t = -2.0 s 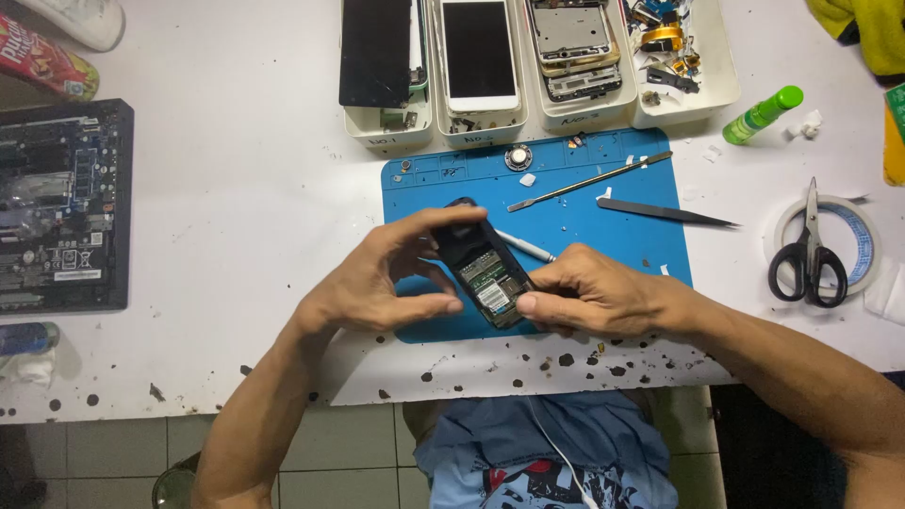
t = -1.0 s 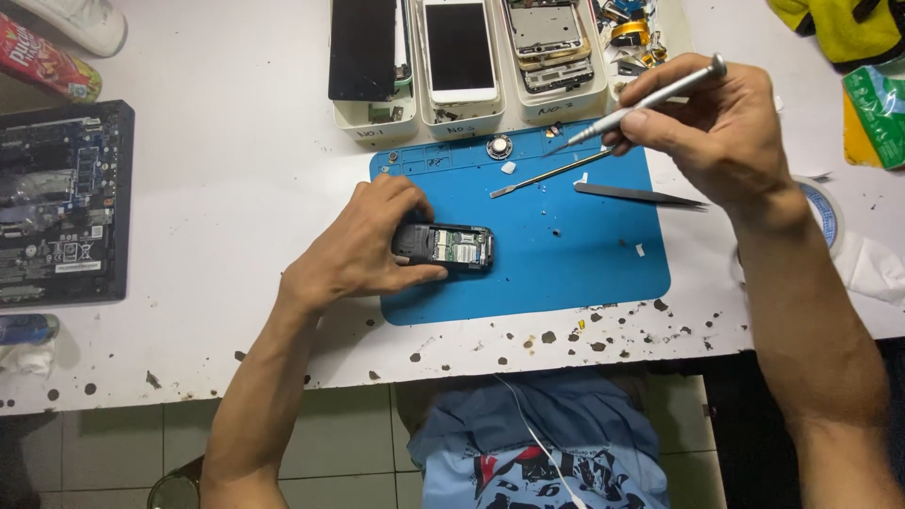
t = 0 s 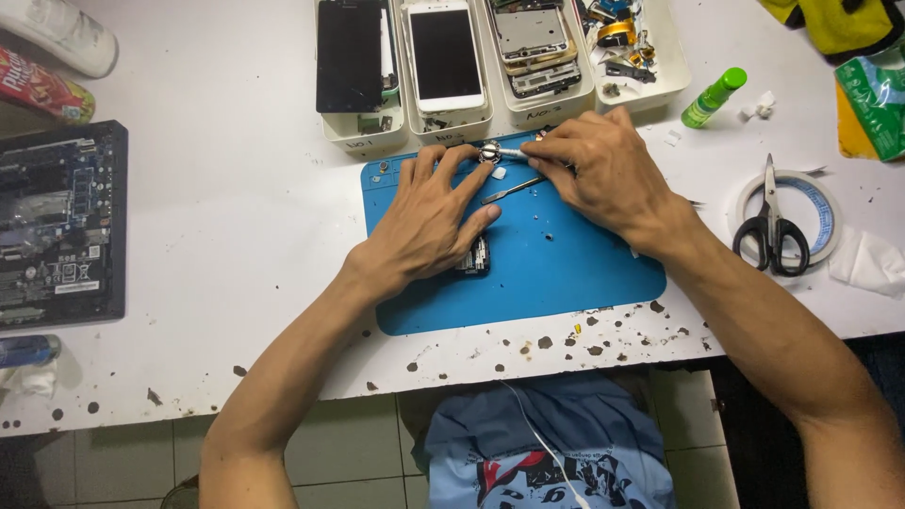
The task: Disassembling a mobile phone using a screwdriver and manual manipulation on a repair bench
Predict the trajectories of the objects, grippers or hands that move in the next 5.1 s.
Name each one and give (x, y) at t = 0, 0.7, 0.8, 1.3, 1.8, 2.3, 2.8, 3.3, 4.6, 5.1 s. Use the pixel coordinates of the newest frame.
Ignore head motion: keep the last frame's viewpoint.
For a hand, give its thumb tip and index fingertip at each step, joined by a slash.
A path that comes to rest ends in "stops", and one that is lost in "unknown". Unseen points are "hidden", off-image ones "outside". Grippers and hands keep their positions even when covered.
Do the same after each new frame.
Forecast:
black mobile phone with back cover off: (472, 256) (472, 256) (472, 256) (472, 256) (472, 256) (472, 256) (440, 244) (426, 231) (435, 229) (436, 230)
silver precision screwdriver: (523, 153) (526, 155) (535, 153) (600, 137) (551, 189) (585, 124) (585, 119) (522, 188) (518, 194) (512, 225)
left hand: (494, 205)/(491, 168) (496, 210)/(490, 162) (492, 207)/(490, 163) (489, 207)/(489, 163) (391, 195)/(388, 172) (395, 211)/(389, 195) (442, 289)/(454, 225) (443, 272)/(441, 211) (453, 259)/(470, 229) (454, 257)/(469, 228)
right hand: (533, 157)/(528, 153) (537, 160)/(531, 152) (545, 164)/(540, 145) (575, 159)/(577, 135) (539, 216)/(527, 198) (566, 138)/(565, 121) (571, 129)/(567, 119) (515, 201)/(510, 195) (507, 214)/(503, 203) (506, 248)/(494, 230)

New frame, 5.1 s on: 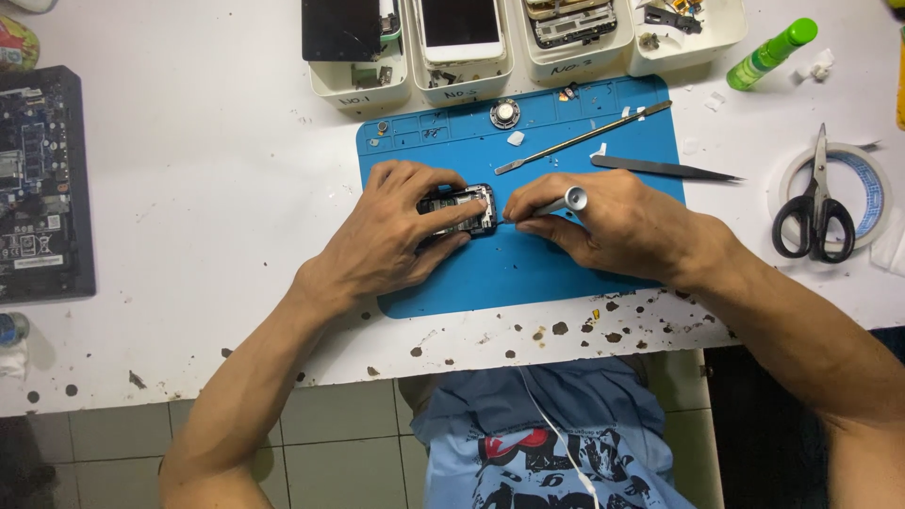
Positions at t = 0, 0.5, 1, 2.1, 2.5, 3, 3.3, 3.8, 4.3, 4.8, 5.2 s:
black mobile phone with back cover off: (455, 212) (457, 212) (457, 212) (456, 212) (455, 213) (458, 220) (440, 224) stops
silver precision screwdriver: (546, 208) (543, 215) (544, 218) (550, 171) (549, 171) (583, 170) (642, 225) (631, 267) (629, 277) (631, 279) (631, 286)
left hand: (466, 235)/(485, 204) (466, 236)/(485, 203) (469, 235)/(485, 203) (468, 235)/(485, 201) (467, 236)/(486, 203) (489, 252)/(482, 196) (532, 284)/(512, 246) (528, 289)/(522, 285) (517, 296)/(514, 290) (515, 300)/(516, 295) (514, 304)/(514, 296)
right hand: (528, 228)/(517, 209) (522, 235)/(515, 218) (520, 238)/(513, 221) (530, 188)/(525, 175) (531, 189)/(524, 175) (558, 188)/(563, 168) (649, 221)/(644, 207) (655, 260)/(643, 247) (650, 272)/(645, 261) (647, 281)/(645, 266) (642, 287)/(640, 272)

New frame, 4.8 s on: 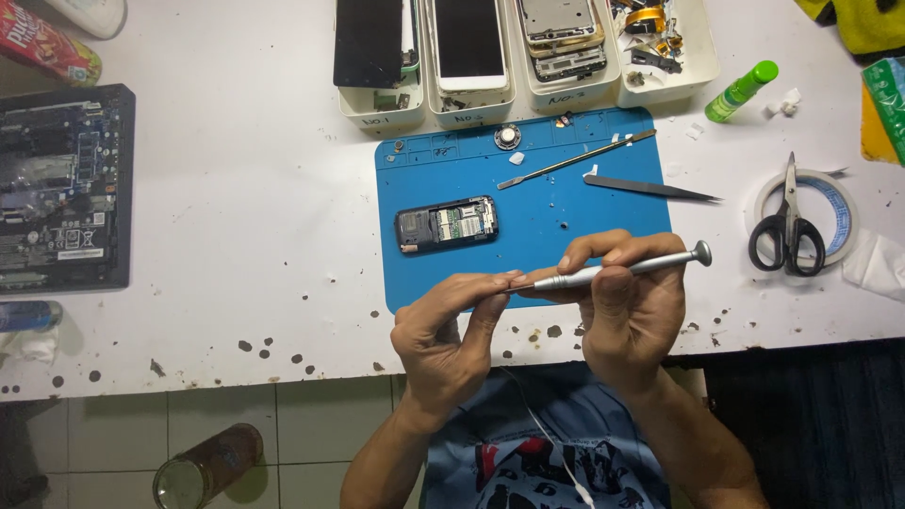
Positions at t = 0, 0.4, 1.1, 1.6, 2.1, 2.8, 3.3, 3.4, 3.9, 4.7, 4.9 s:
silver precision screwdriver: (608, 271) (607, 277) (607, 276) (604, 278) (604, 286) (580, 214) (563, 197) (563, 197) (563, 198) (563, 238) (560, 241)
left hand: (509, 289)/(508, 283) (507, 293)/(508, 284) (509, 291)/(510, 282) (504, 295)/(507, 287) (498, 293)/(503, 286) (473, 272)/(474, 239) (482, 271)/(483, 236) stops
right hand: (620, 271)/(621, 263) (615, 275)/(617, 267) (613, 276)/(613, 267) (618, 281)/(613, 273) (593, 286)/(600, 276) (569, 208)/(573, 204) (556, 194)/(560, 183) (556, 194)/(560, 184) (555, 196)/(559, 186) (541, 237)/(546, 235) (538, 239)/(543, 240)

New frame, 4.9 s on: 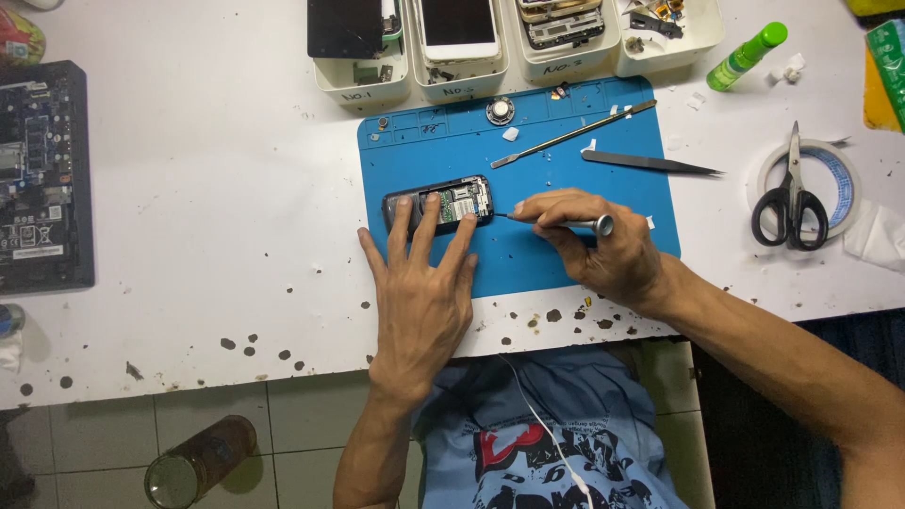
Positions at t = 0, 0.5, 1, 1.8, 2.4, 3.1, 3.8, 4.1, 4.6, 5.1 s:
black mobile phone with back cover off: (440, 206) (441, 206) (438, 209) (457, 180) stops
silver precision screwdriver: (560, 221) (539, 203) (493, 190) (497, 180) (499, 178) (499, 179) (502, 179) (502, 182) (498, 181) (494, 177)
left hand: (471, 258)/(475, 220) (471, 256)/(476, 220) (460, 255)/(472, 222) (432, 183)/(509, 152) (432, 198)/(508, 149) (407, 199)/(504, 153) (422, 198)/(511, 148) (422, 203)/(512, 152) (418, 202)/(504, 151) (422, 195)/(504, 145)
right hand: (536, 220)/(542, 220) (514, 209)/(517, 201) (493, 206)/(493, 204) (483, 209)/(493, 195) (505, 201)/(496, 179) (501, 206)/(495, 185) (499, 202)/(497, 190) (487, 220)/(491, 176) (484, 208)/(493, 183) (482, 201)/(488, 197)

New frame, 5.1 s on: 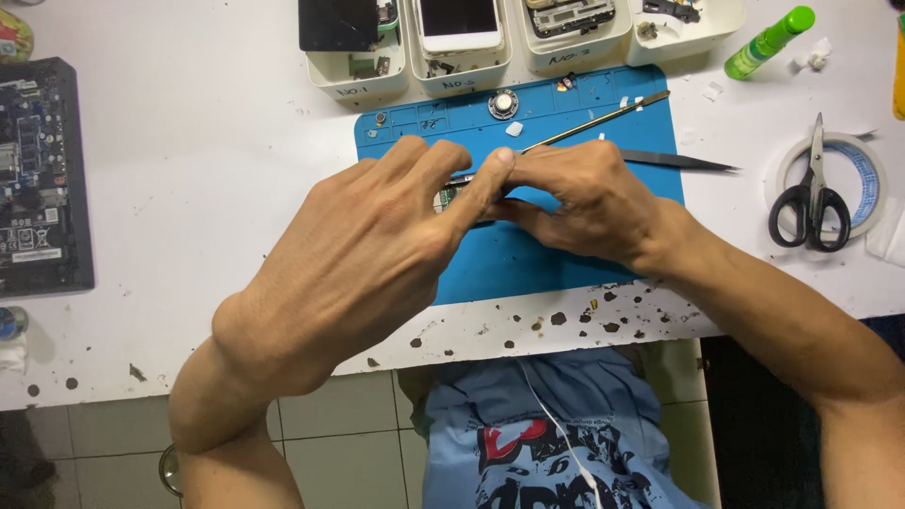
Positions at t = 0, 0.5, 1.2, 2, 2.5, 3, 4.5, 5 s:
black mobile phone with back cover off: (451, 197) (451, 197) (457, 203) (457, 200) (451, 199) (450, 198) (469, 329) (418, 261)
silver precision screwdriver: (496, 181) (508, 197) (559, 133) (524, 166) (498, 194) (587, 113) hidden (510, 305)
left hand: (420, 203)/(506, 151) (422, 218)/(506, 177) (446, 243)/(465, 194) (443, 223)/(466, 194) (444, 223)/(464, 196) (437, 209)/(458, 181) (485, 330)/(404, 248) (402, 263)/(374, 220)
right hand: (485, 204)/(490, 200) (504, 210)/(513, 205) (531, 161)/(538, 133) (505, 189)/(502, 171) (489, 209)/(496, 199) (556, 152)/(557, 133) (505, 306)/(494, 314) (524, 305)/(521, 285)

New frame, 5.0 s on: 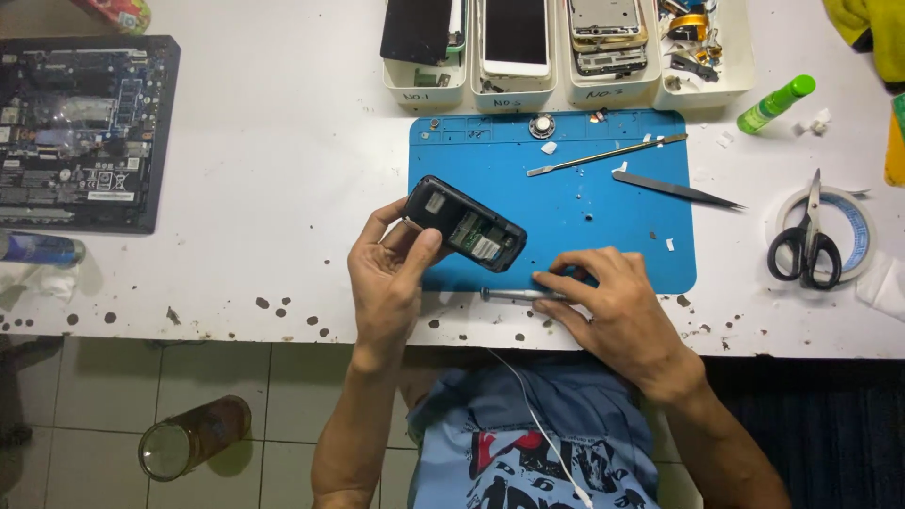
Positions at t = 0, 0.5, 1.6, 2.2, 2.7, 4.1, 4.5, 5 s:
black mobile phone with back cover off: (464, 223) (474, 231) (486, 231) (486, 231) (486, 231) (486, 209) (484, 204) (485, 201)
silver precision screwdriver: (526, 296) (716, 180) (576, 131) (617, 135) (629, 123) (570, 126) (582, 145) (567, 190)
left hand: (442, 236)/(422, 198) (453, 212)/(457, 174) (534, 157)/(547, 133) (531, 158)/(539, 137) (492, 127)/(509, 95) (486, 200)/(481, 173) (481, 204)/(479, 165) (482, 203)/(484, 164)
right hand: (539, 298)/(539, 278) (677, 224)/(703, 173) (592, 140)/(581, 132) (607, 134)/(605, 117) (609, 132)/(621, 93) (550, 125)/(542, 117) (566, 159)/(565, 145) (556, 200)/(566, 183)

